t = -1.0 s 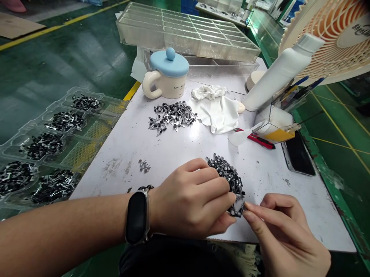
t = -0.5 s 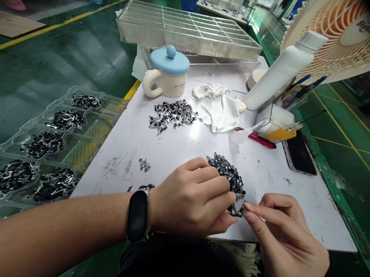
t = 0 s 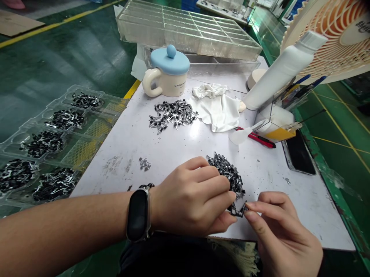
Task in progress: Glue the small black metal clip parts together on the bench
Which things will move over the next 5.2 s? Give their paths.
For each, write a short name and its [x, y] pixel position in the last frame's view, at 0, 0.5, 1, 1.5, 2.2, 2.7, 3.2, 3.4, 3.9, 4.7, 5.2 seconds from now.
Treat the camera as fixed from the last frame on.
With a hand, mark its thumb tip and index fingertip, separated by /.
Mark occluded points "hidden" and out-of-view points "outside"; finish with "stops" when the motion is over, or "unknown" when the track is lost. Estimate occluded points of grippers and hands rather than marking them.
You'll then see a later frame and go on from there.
black metal clip frame: [238, 211] [238, 213] [238, 214] [238, 215] [243, 203] [242, 206] [242, 212] [242, 212] [242, 213] [238, 203] [227, 204]
thin metal rod: [308, 119] [308, 119] [308, 119] [308, 119] [308, 119] [311, 121] [348, 199] [336, 204] [322, 154] [312, 118] [312, 118]
left hand: [239, 217]/[227, 199] [240, 220]/[230, 202] [239, 221]/[236, 201] [243, 225]/[242, 201] [250, 223]/[237, 204] [250, 224]/[238, 207] [249, 229]/[237, 208] [250, 231]/[237, 207] [251, 231]/[237, 209] [250, 222]/[237, 202] [240, 222]/[236, 200]
right hand: [246, 213]/[249, 207] [246, 218]/[251, 216] [250, 217]/[262, 217] [261, 223]/[270, 201] [313, 126]/[322, 110] [306, 119]/[323, 108] [328, 192]/outside [326, 192]/outside unknown

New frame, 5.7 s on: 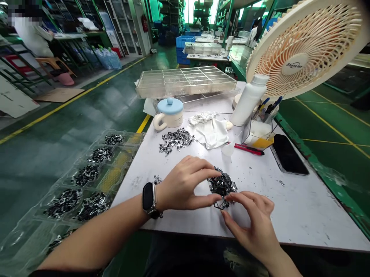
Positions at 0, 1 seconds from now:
left hand: [221, 201]/[220, 177] [169, 157]/[164, 154]

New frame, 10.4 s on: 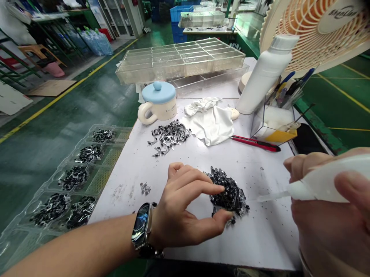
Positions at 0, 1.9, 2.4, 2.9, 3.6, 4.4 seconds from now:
small translucent glue bottle: [331, 182] [240, 142] stops
tiny silver metal insert: hidden hidden [147, 193] [178, 179] [278, 220] [243, 224]
left hand: [227, 209]/[222, 193] outside/[257, 269] unknown
right hand: [335, 173]/[336, 189] [204, 171]/[200, 174] [153, 194]/[150, 198] [183, 179]/[179, 180] [280, 230]/[287, 223] [244, 229]/[246, 230]

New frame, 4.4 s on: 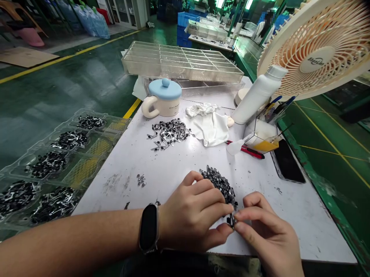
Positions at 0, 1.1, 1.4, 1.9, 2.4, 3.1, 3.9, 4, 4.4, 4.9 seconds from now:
left hand: [232, 223]/[230, 212] [231, 223]/[229, 211] [233, 224]/[229, 211] [233, 227]/[233, 215] [231, 222]/[228, 212] [232, 218]/[231, 210] stops
right hand: [235, 221]/[236, 221] [239, 217]/[234, 220] [243, 220]/[240, 215] [235, 223]/[229, 214] [315, 175]/[308, 170] [308, 166]/[302, 169] [292, 161]/[286, 158] [298, 162]/[292, 160] [298, 162]/[294, 162] [291, 163]/[285, 157]

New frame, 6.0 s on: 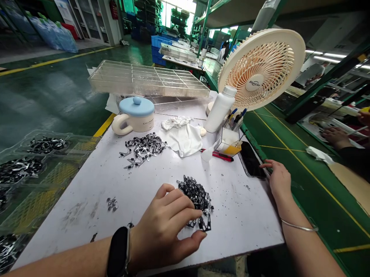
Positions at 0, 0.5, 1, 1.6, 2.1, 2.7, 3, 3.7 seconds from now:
black metal clip frame: [206, 225] [207, 224] [207, 224] [206, 224] [207, 224] [207, 225] [207, 225] [209, 234]
left hand: [203, 227]/[200, 219] [203, 227]/[201, 219] [202, 228]/[201, 219] [203, 225]/[201, 218] [204, 226]/[202, 218] [203, 226]/[202, 218] [204, 228]/[202, 219] [207, 237]/[203, 223]
right hand: [268, 159]/[264, 163] [269, 160]/[263, 163] [258, 162]/[253, 160] [270, 162]/[265, 165] unknown

